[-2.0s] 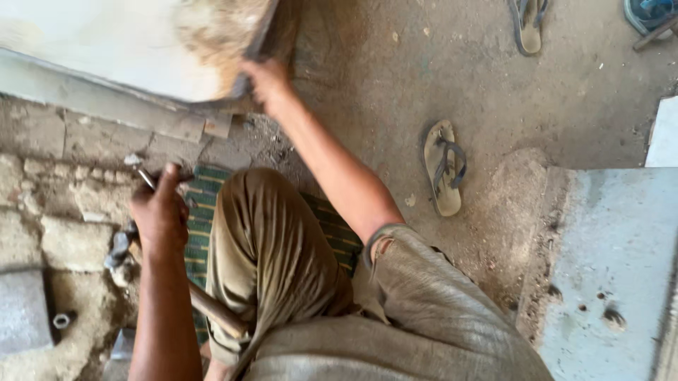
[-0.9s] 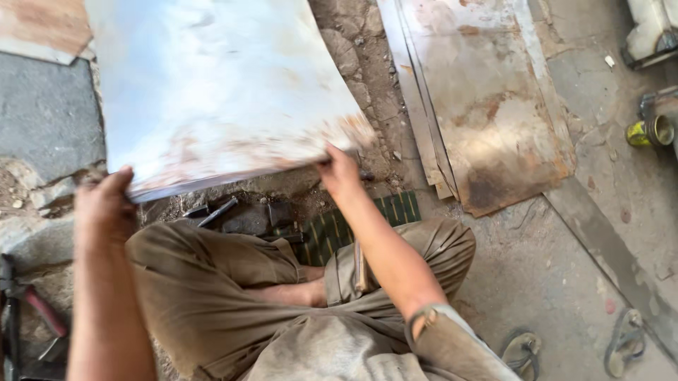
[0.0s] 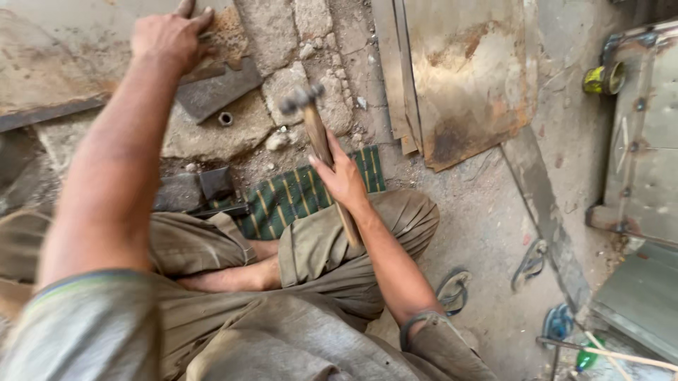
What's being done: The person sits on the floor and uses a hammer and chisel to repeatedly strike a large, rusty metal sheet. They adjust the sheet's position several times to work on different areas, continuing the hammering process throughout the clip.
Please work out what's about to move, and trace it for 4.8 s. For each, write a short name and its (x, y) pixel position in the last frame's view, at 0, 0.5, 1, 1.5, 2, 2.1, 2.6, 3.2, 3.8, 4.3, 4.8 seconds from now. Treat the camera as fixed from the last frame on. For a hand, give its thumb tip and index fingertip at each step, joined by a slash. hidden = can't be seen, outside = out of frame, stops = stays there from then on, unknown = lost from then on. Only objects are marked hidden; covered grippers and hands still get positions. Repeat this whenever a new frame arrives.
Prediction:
large rusty metal sheet: (90, 53) (80, 52) (77, 58) (70, 50) (85, 61) (85, 61) (116, 68) (121, 77) (102, 87) stops
wooden-handled ball-peen hammer: (320, 148) (265, 67) (244, 70) (245, 85) (336, 196) (331, 202) (331, 202) (331, 202) (331, 202) (325, 181) (297, 155)
thin steel chisel: hidden hidden hidden hidden hidden hidden (75, 98) (92, 110) (185, 68) (196, 75) (231, 86)
left hand: (210, 51)/(209, 12) (196, 64)/(197, 26) (202, 57)/(203, 31) (197, 57)/(192, 31) (168, 149)/(161, 142) (196, 192)/(178, 169) (111, 94)/(84, 104) (124, 102)/(121, 105) (197, 66)/(158, 45) (215, 74)/(203, 62) (237, 92)/(238, 81)
right hand: (309, 158)/(328, 129) (277, 100)/(280, 67) (265, 110)/(266, 73) (256, 116)/(259, 78) (315, 137)/(331, 115) (296, 110)/(300, 95) (231, 44)/(237, 49) (236, 67)/(246, 73) (274, 77)/(295, 74) (318, 190)/(323, 187) (302, 172)/(314, 172)

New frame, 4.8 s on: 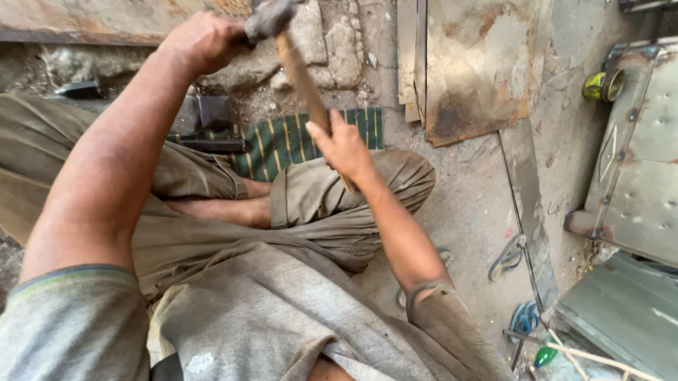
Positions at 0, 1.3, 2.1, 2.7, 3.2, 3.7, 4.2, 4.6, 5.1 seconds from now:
large rusty metal sheet: (101, 17) outside (131, 22) (132, 29) (124, 32) (124, 32) (124, 32) (126, 2) outside
wooden-handled ball-peen hammer: (305, 90) (332, 91) (334, 120) (337, 121) (332, 127) (560, 149) (340, 92) (381, 54) (305, 74)
thin steel chisel: (239, 36) (101, 34) (133, 63) (144, 64) (185, 24) (216, 31) (216, 25) (137, 64) (119, 40)
left hand: (245, 43)/(247, 31) (127, 16)/(114, 23) (161, 52)/(148, 55) (167, 53)/(149, 54) (188, 17)/outside (234, 34)/(220, 32) (228, 28)/(223, 24) (161, 44)/(150, 42) (142, 30)/(123, 35)
right hand: (304, 127)/(315, 131) (334, 126)/(327, 135) (340, 120)/(324, 139) (340, 120)/(326, 139) (339, 144)/(327, 161) (481, 173)/(455, 141) (345, 138)/(340, 139) (375, 121)/(354, 112) (313, 115)/(312, 121)

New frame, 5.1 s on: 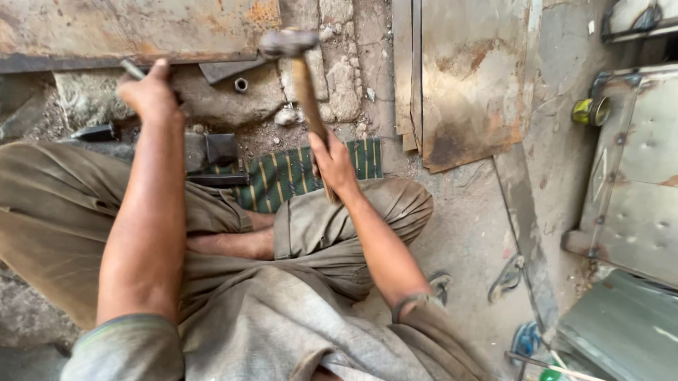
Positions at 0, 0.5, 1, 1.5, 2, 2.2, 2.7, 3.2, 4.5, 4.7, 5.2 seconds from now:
large rusty metal sheet: (138, 29) (163, 58) (184, 80) (181, 85) (181, 85) (181, 85) (181, 85) (181, 85) (181, 85) (189, 63) (223, 68)
wooden-handled ball-peen hammer: (309, 106) (338, 150) (333, 147) (335, 152) (377, 132) (544, 184) (316, 118) (333, 112) (316, 111) (335, 147) (327, 151)
thin steel chisel: (136, 72) (155, 92) (191, 108) (194, 104) (202, 58) (222, 66) (245, 71) (226, 50) (157, 58) (43, 69) (109, 49)
left hand: (157, 64)/(140, 68) (180, 82)/(162, 90) (213, 96)/(206, 102) (195, 97)/(190, 92) (209, 54)/(195, 41) (230, 63)/(223, 59) (255, 80)/(246, 72) (240, 58)/(237, 59) (149, 63)/(132, 44) (80, 83)/(57, 90) (146, 69)/(133, 76)
right hand: (315, 141)/(313, 145) (346, 150)/(331, 166) (341, 148)/(325, 165) (343, 152)/(329, 170) (375, 172)/(355, 172) (517, 222)/(477, 192) (324, 148)/(329, 151) (339, 151)/(335, 152) (318, 134)/(313, 144) (344, 156)/(331, 175) (335, 157)/(320, 175)

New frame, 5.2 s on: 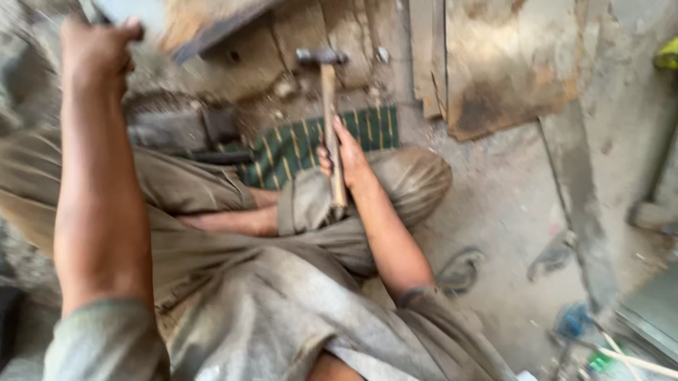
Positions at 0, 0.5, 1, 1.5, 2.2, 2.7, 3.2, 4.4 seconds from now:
large rusty metal sheet: (191, 19) (225, 23) (239, 17) (239, 17) (239, 17) (242, 18) (249, 2) hidden
wooden-handled ball-peen hammer: (331, 119) (333, 121) (334, 121) (393, 95) (351, 113) (316, 104) (453, 113) (258, 58)
thin steel chisel: (97, 15) (164, 30) (191, 31) (226, 34) (223, 34) (144, 9) hidden hidden
left hand: (137, 35)/(127, 44) (196, 43)/(175, 35) (177, 21)/(162, 12) (233, 27)/(226, 18) (238, 30)/(237, 22) (169, 12)/(156, 11) outside unknown
right hand: (339, 125)/(324, 145) (341, 121)/(325, 142) (342, 122)/(328, 145) (384, 140)/(369, 139) (350, 149)/(344, 152) (322, 140)/(324, 149) (346, 111)/(339, 94) (276, 93)/(294, 96)

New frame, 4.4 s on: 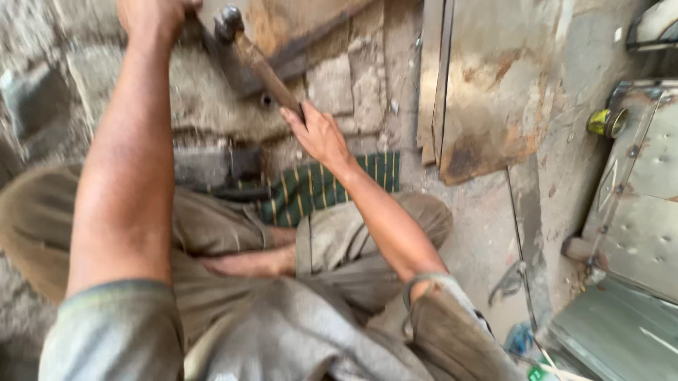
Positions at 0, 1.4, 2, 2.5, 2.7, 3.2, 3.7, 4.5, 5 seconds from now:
large rusty metal sheet: hidden (274, 0) (167, 55) (186, 62) (182, 61) (200, 66) (151, 56) (151, 56) (161, 40)
wooden-handled ball-peen hammer: (267, 76) (339, 182) (339, 182) (339, 182) (339, 182) (339, 182) (337, 177) (338, 154) (352, 163)
thin steel chisel: hidden hidden hidden (86, 123) (75, 127) (143, 96) (225, 58) (253, 65) (153, 89)
right hand: (287, 116)/(302, 118) (410, 153)/(403, 140) (313, 53)/(308, 49) (301, 74)/(302, 76) (299, 70)/(300, 71) (310, 78)/(321, 73) (331, 200)/(331, 204) (347, 176)/(341, 173) (351, 184)/(340, 187)

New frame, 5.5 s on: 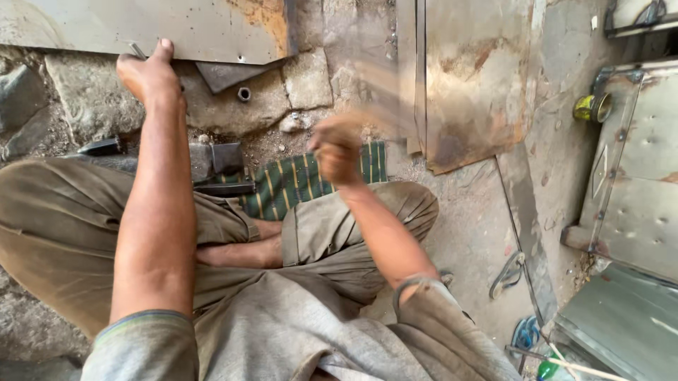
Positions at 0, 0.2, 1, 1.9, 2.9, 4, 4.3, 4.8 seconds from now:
large rusty metal sheet: (148, 25) (145, 24) (187, 30) (230, 50) (230, 50) (231, 33) (229, 26) (255, 13)
wooden-handled ball-peen hammer: (371, 90) (296, 109) (321, 191) (321, 191) (321, 121) (345, 96) (308, 150) (308, 199)
thin steel chisel: (139, 52) (129, 48) (87, 112) (121, 66) (245, 56) (129, 34) (115, 31) (171, 111)
left hand: (164, 45)/(146, 54) (158, 43)/(137, 52) (53, 42)/(54, 46) (152, 59)/(137, 52) (258, 64)/(255, 60) (155, 28)/(138, 25) (138, 19)/(126, 27) (137, 57)/(156, 66)
right hand: (322, 133)/(313, 124) (308, 145)/(307, 158) (347, 37)/(347, 42) (333, 121)/(352, 116) (328, 152)/(326, 163) (309, 124)/(307, 117) (318, 169)/(315, 183) (367, 85)/(359, 84)

